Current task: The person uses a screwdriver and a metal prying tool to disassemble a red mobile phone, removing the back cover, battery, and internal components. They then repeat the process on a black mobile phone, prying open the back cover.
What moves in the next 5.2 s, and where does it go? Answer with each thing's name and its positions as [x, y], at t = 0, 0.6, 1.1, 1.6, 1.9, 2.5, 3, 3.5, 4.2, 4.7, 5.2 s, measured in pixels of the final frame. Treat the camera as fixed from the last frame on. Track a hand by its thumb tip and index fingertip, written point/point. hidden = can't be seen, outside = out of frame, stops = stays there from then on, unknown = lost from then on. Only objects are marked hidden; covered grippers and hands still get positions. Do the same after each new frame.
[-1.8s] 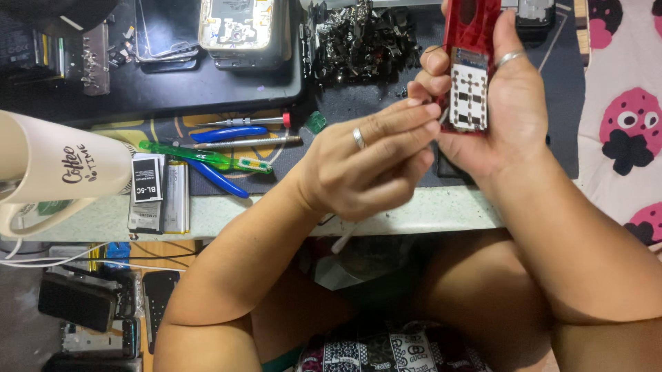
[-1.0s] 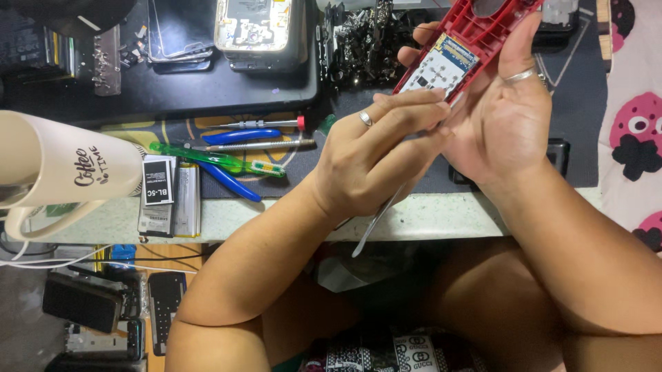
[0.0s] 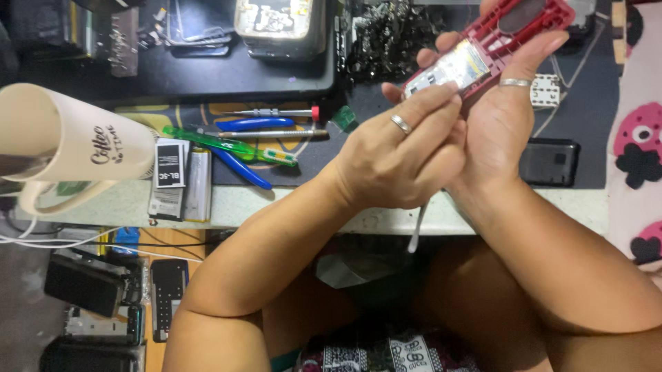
metal prying tool: [429, 186] [406, 180] [316, 79] [276, 44] [289, 50] [253, 63] [311, 41] [259, 36] [382, 86] [330, 48] [364, 57]
red phone housing: [488, 54] [503, 51] [480, 53] [383, 125] [389, 133] stops
phone circuit board with white keypad film: [450, 72] [456, 68] [410, 43] [389, 31] [397, 33] [414, 35] [386, 54] [414, 59] [410, 64] [433, 70] [456, 82]
small white sticker: hidden hidden hidden [373, 31] [381, 37] [402, 45] [377, 76] hidden hidden hidden hidden
left hand: [447, 134]/[445, 137] [442, 128]/[424, 130] [381, 60]/[372, 61] [330, 28]/[323, 27] [350, 37]/[338, 35] [319, 43]/[323, 31] [375, 40]/[369, 57] [342, 10]/[343, 18] [372, 56]/[366, 55] [388, 60]/[378, 65] [402, 58]/[383, 63]
right hand: [571, 39]/[480, 20] [576, 61]/[496, 30] [571, 17]/[471, 14] [379, 124]/[387, 85] [387, 106]/[414, 70] [431, 75]/[433, 38] [399, 95]/[417, 23] [421, 73]/[405, 51] [407, 88]/[412, 66] [424, 80]/[428, 72] [451, 91]/[452, 89]

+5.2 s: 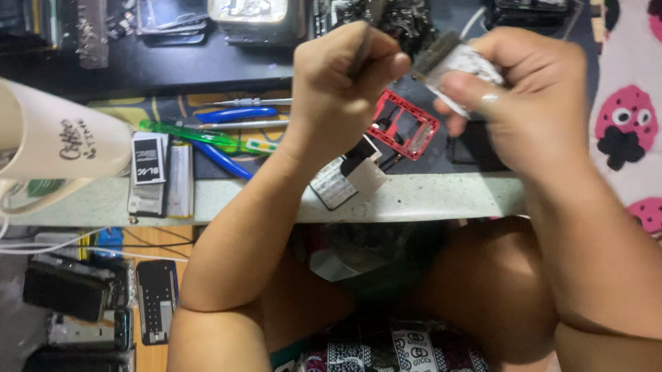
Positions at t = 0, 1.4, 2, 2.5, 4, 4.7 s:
phone circuit board with white keypad film: [458, 72] [413, 87] [414, 88] [416, 87] [393, 96] [393, 97]
small white sticker: hidden [423, 92] [422, 95] [423, 94] [401, 103] [402, 102]
left hand: [402, 47]/[383, 52] [387, 73]/[384, 78] [392, 67]/[384, 76] [393, 68]/[385, 74] [383, 67]/[371, 76] [384, 72]/[368, 81]
right hand: [452, 82]/[454, 80] [418, 108]/[431, 49] [420, 111]/[438, 64] [430, 99]/[443, 64] [418, 108]/[422, 102] [417, 94]/[428, 97]

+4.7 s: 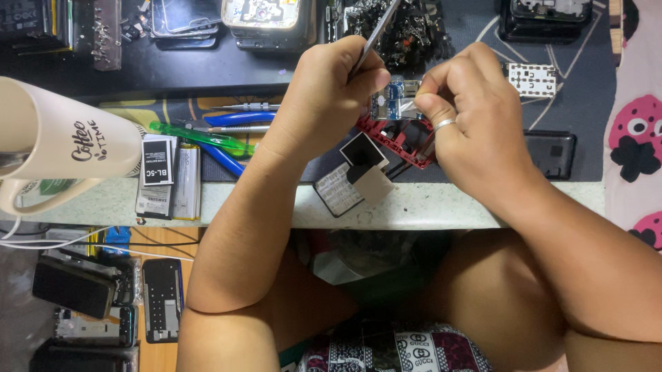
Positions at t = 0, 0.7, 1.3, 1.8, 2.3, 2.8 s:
metal prying tool: [372, 39] [374, 35] [320, 21] [317, 32] [340, 32] [347, 38]
phone circuit board with white keypad film: [398, 99] [421, 89] [384, 33] [380, 38] [399, 54] [533, 52]
small white sticker: [408, 104] [409, 96] [409, 89] [368, 113] [375, 116] [375, 116]
left hand: [389, 74]/[374, 83] [399, 64]/[387, 69] [350, 20]/[334, 21] [350, 15]/[341, 14] [369, 39]/[354, 38] [389, 44]/[387, 42]
right hand: [422, 97]/[433, 100] [469, 55]/[471, 64] [432, 83]/[434, 83] [385, 134]/[388, 124] [413, 102]/[436, 81] [541, 81]/[553, 55]

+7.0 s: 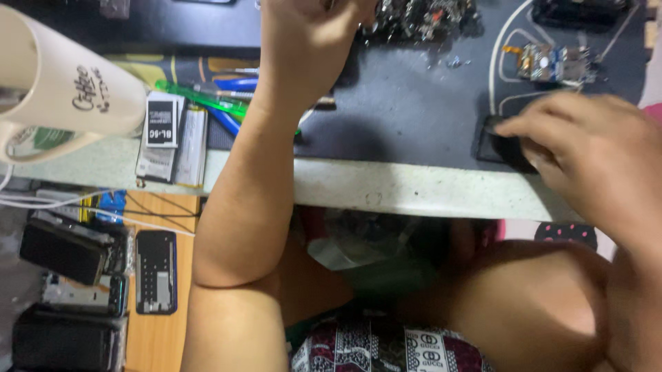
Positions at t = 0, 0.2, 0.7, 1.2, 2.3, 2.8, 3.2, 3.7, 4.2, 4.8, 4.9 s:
metal prying tool: hidden hidden hidden hidden [344, 23] [380, 69] [355, 67] [290, 31] outside [274, 80] [304, 120]
flat black rectangular phone casing: [517, 143] [524, 148] [458, 176] [355, 231] hidden hidden hidden hidden hidden hidden hidden
rounded black mobile phone: hidden hidden hidden hidden hidden hidden hidden [433, 124] [427, 117] [419, 110] [422, 111]
black phone back cover: hidden hidden hidden hidden hidden hidden hidden [433, 124] [427, 114] [420, 107] [422, 109]
right hand: [512, 151]/[498, 130] [508, 187]/[510, 143] [462, 220]/[442, 188] [383, 258]/[361, 233] unknown

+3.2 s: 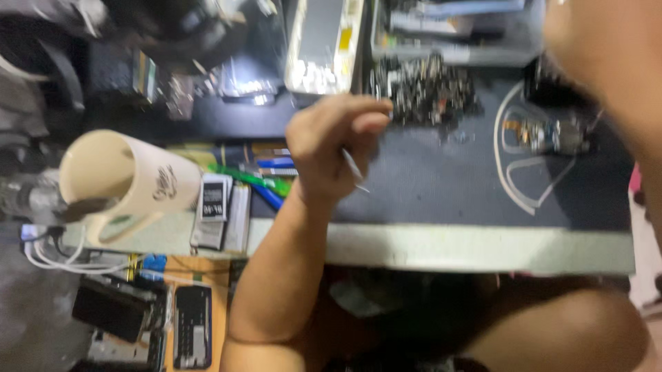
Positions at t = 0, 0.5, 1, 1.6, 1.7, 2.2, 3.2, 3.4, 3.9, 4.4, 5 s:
metal prying tool: [352, 165] [300, 145] [294, 121] [288, 174] [313, 201] [324, 227] [342, 227] [346, 227] [342, 227] [335, 216] [335, 225]
rounded black mobile phone: hidden [425, 194] [419, 188] [413, 180] [415, 182] [414, 184] [408, 179] [409, 178] [407, 182] [406, 184] [420, 165]
black phone back cover: hidden [425, 194] [419, 186] [413, 178] [415, 180] [414, 182] [410, 178] [411, 178] [407, 181] [406, 182] [420, 165]
left hand: [383, 113]/[382, 103] [314, 122]/[364, 100] [314, 116]/[365, 113] [371, 171]/[364, 159] [368, 193]/[362, 182] [367, 213]/[363, 207] [380, 214]/[372, 207] [378, 213]/[374, 206] [378, 208]/[371, 202] [370, 200]/[361, 195] [372, 204]/[364, 197]

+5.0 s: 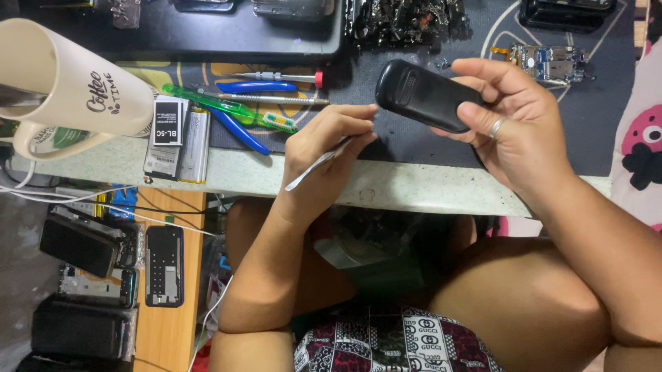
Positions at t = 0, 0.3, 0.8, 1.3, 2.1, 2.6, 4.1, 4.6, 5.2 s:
metal prying tool: [331, 155] [332, 164] [328, 162] [398, 23] [414, 9] [427, 97] [355, 4] outside [434, 77]
rounded black mobile phone: [428, 96] [421, 111] [421, 103] [435, 59] [459, 59] [512, 39] [475, 86] [419, 116] [421, 123]
black phone back cover: [428, 96] [421, 111] [424, 101] [435, 60] [458, 61] [509, 40] [421, 1] [424, 4] [513, 128]
left hand: [373, 134]/[364, 124] [378, 143]/[369, 134] [372, 142]/[369, 133] [445, 78]/[428, 60] [461, 71]/[456, 32] [455, 97]/[465, 22] [387, 5]/[408, 6] [386, 2]/[401, 11] [420, 142]/[424, 97]
right hand: [464, 108]/[459, 69] [460, 110]/[428, 93] [465, 99]/[424, 91] [456, 90]/[441, 65] [452, 97]/[458, 71] [570, 26]/[520, 7] [460, 101]/[471, 45] [450, 89]/[491, 16] [535, 140]/[531, 131]

